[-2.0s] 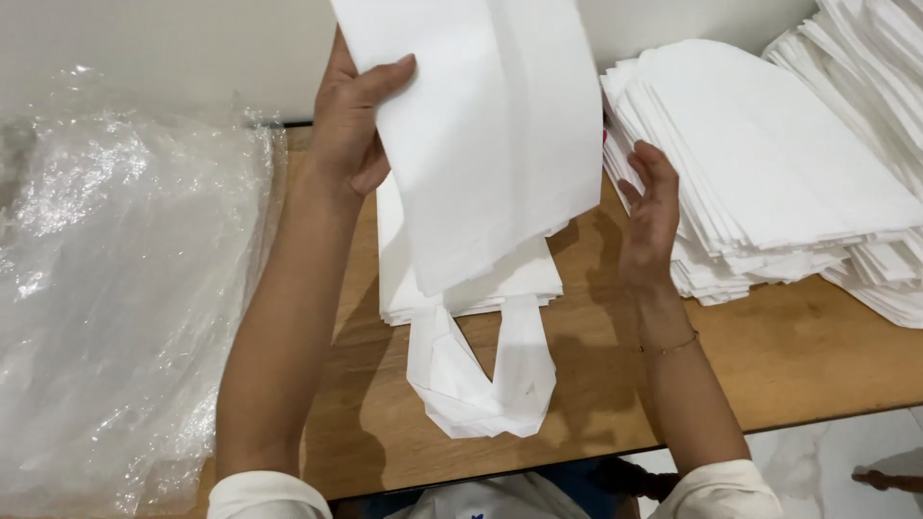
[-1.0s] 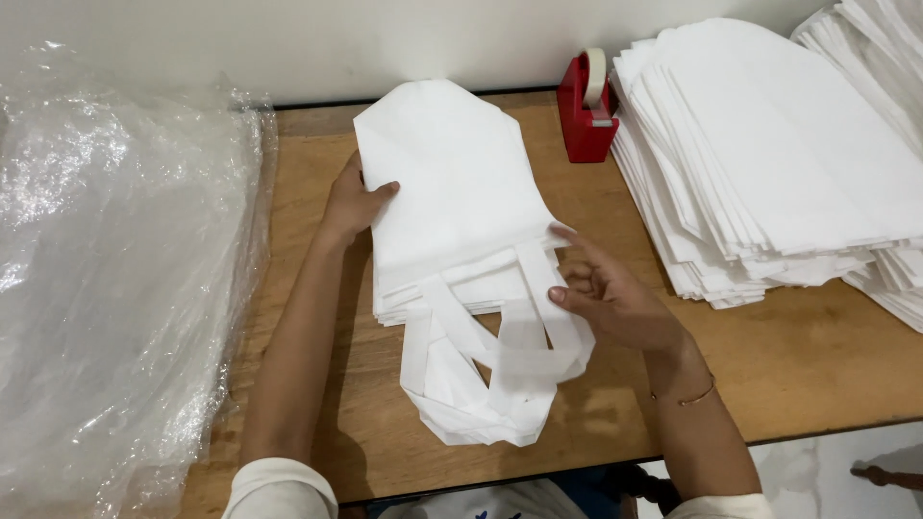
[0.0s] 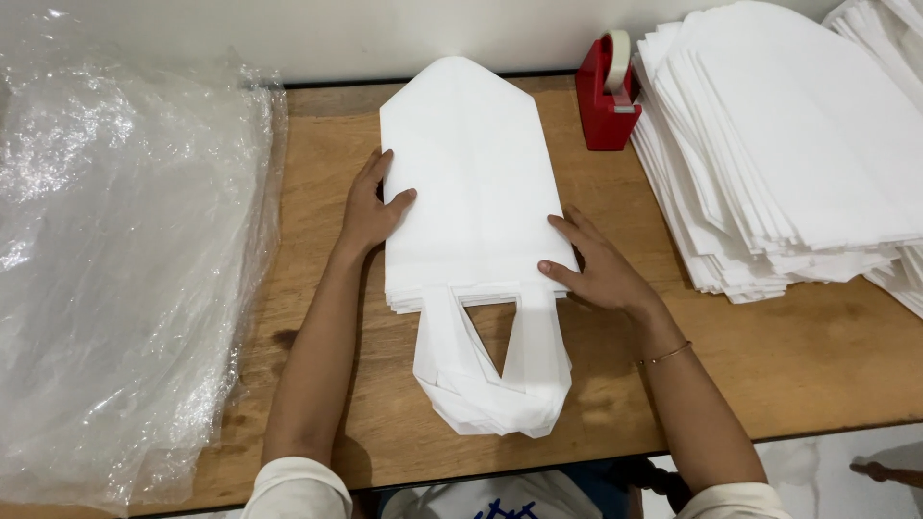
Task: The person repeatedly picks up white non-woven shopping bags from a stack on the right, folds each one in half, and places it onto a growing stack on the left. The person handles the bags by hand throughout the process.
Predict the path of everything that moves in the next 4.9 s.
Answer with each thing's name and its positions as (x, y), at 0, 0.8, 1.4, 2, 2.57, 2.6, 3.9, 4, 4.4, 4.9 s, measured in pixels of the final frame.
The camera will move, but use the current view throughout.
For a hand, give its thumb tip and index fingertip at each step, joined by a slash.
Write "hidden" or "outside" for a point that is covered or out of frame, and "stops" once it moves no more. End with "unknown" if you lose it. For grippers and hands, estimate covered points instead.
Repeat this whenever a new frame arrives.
white non-woven bag: (467, 180) (469, 178) (469, 177) (487, 182) (487, 182) (487, 182) (487, 182) (487, 182) hidden hidden
white non-woven bag: (810, 124) (810, 124) (810, 124) (810, 124) (810, 124) (810, 124) (583, 159) (536, 139) (491, 138) (466, 171)
left hand: (412, 191)/(389, 153) (411, 171)/(389, 151) (412, 171)/(390, 151) (447, 160)/(421, 121) (754, 227)/(781, 155) (760, 233)/(790, 160) (570, 96)/(547, 46) (519, 96)/(494, 36) (389, 125)/(366, 85) (401, 172)/(378, 145)
right hand: (540, 265)/(551, 218) (540, 258)/(548, 217) (540, 258)/(548, 216) (638, 225)/(646, 187) (784, 241)/(837, 196) (779, 246)/(830, 200) (583, 282)/(582, 245) (568, 346)/(568, 247) (697, 227)/(573, 192) (660, 425)/(589, 383)

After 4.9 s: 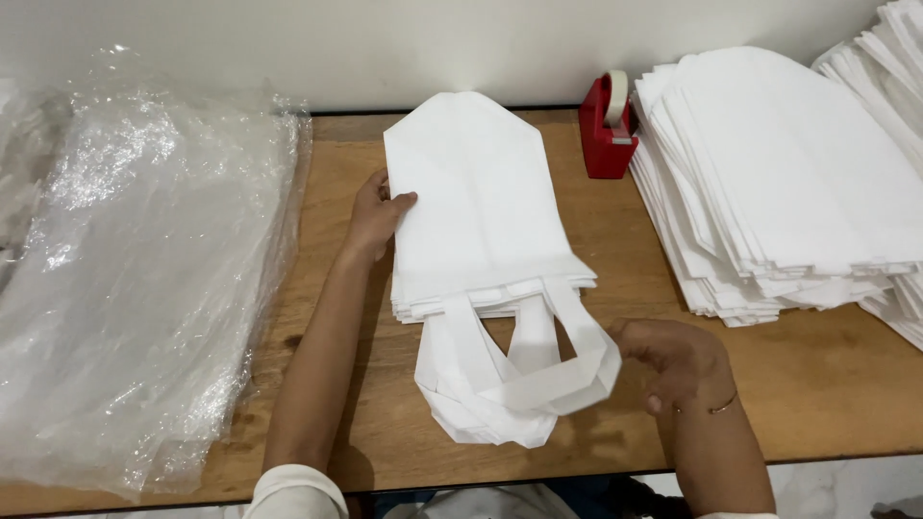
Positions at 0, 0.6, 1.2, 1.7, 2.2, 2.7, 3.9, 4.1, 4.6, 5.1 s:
white non-woven bag: (476, 195) (478, 203) (479, 201) (480, 200) (479, 197) (482, 196) (480, 196) (479, 195) (481, 196) (499, 206)
left hand: (415, 192)/(395, 168) (415, 205)/(392, 184) (418, 205)/(394, 181) (399, 190)/(380, 179) (416, 194)/(399, 181) (414, 189)/(400, 182) (423, 195)/(400, 181) (423, 194)/(398, 180) (424, 197)/(399, 180) (501, 210)/(483, 154)
right hand: (649, 428)/(584, 389) (551, 265)/(574, 225) (545, 275)/(560, 235) (577, 238)/(561, 211) (584, 239)/(568, 218) (586, 230)/(566, 212) (580, 233)/(568, 214) (577, 234)/(568, 214) (577, 231)/(565, 211) (636, 227)/(656, 194)

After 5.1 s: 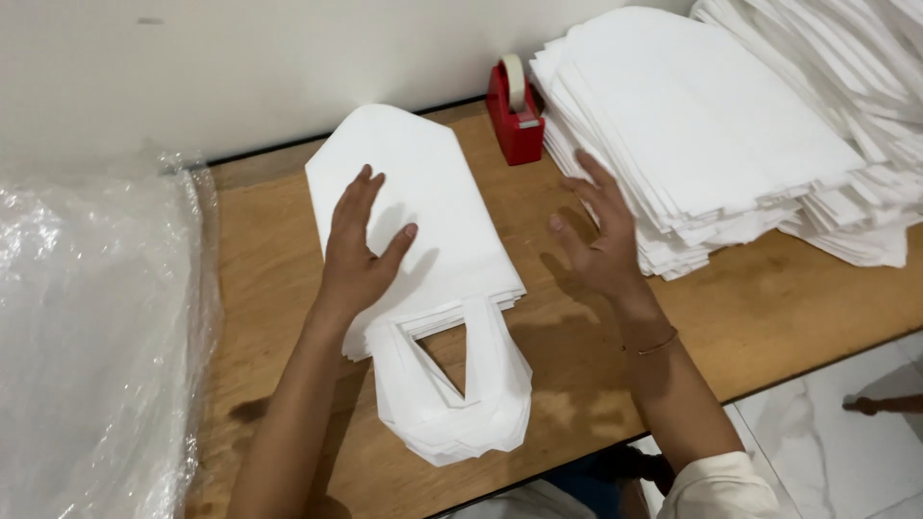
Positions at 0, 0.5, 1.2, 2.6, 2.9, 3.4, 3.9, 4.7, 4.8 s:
white non-woven bag: (707, 110) (707, 110) (715, 113) (399, 215) stops
left hand: (412, 228)/(380, 175) (631, 222)/(685, 173) (717, 228)/(677, 110) (331, 224)/(297, 197) (332, 231)/(310, 209) (333, 235)/(312, 217) (343, 240)/(316, 217) stops
right hand: (546, 216)/(558, 179) (679, 238)/(721, 185) (751, 208)/(746, 196) (508, 334)/(489, 335) (518, 333)/(499, 339) (522, 243)/(526, 246) (483, 267)/(486, 218) (492, 270)/(479, 233) (490, 273)/(478, 234)

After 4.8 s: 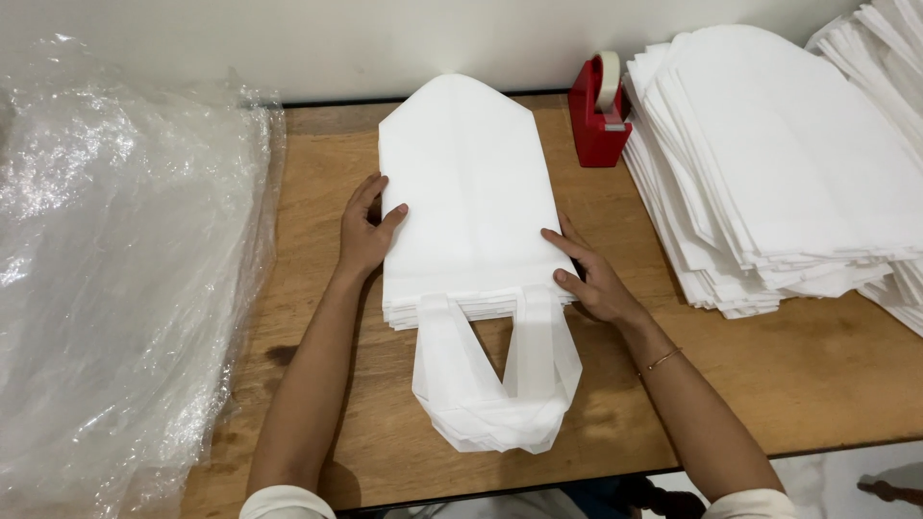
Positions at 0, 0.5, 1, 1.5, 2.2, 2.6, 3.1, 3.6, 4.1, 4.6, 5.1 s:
white non-woven bag: (466, 187) (466, 187) (467, 188) (468, 188) (487, 193) (487, 193) (487, 193) (487, 193) (487, 193) hidden hidden
white non-woven bag: (793, 138) (793, 138) (793, 138) (793, 138) (793, 138) (793, 138) (793, 138) (824, 143) (514, 122) (464, 105) (461, 193)
left hand: (407, 205)/(385, 179) (407, 210)/(384, 179) (408, 213)/(385, 178) (402, 204)/(377, 172) (616, 255)/(638, 197) (726, 272)/(801, 194) (717, 271)/(752, 237) (755, 157)/(710, 92) (481, 88)/(457, 28) (366, 113)/(340, 59) (388, 184)/(370, 161)
right hand: (551, 272)/(544, 230) (543, 280)/(541, 230) (541, 283)/(541, 230) (549, 274)/(547, 224) (712, 243)/(759, 207) (785, 247)/(837, 211) (733, 272)/(787, 231) (800, 234)/(814, 215) (555, 338)/(581, 234) (710, 324)/(597, 261) (586, 320)/(559, 312)

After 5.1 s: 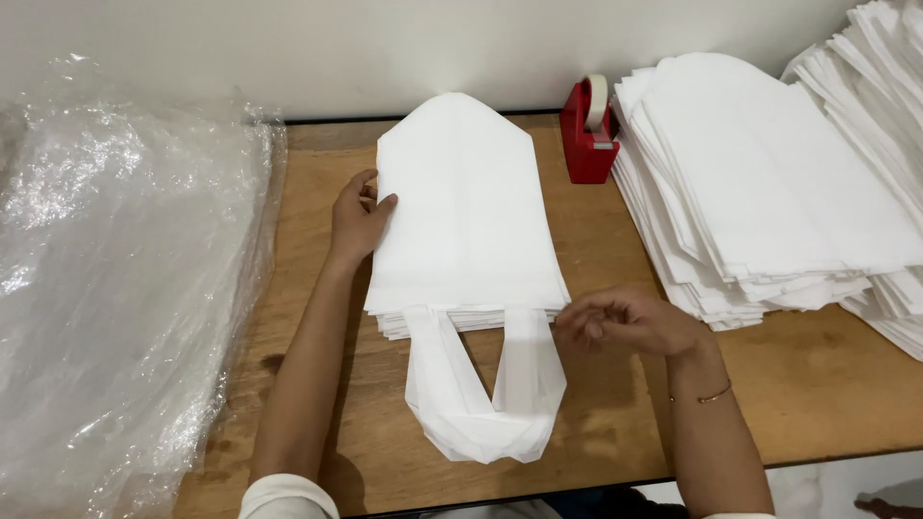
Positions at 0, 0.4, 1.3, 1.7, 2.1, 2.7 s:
left hand: (391, 197)/(373, 175) (387, 205)/(382, 189) (391, 208)/(381, 194) (394, 208)/(383, 192) (401, 211)/(379, 187) (401, 209)/(379, 182)
right hand: (582, 329)/(556, 322) (548, 262)/(552, 233) (566, 240)/(550, 224) stops

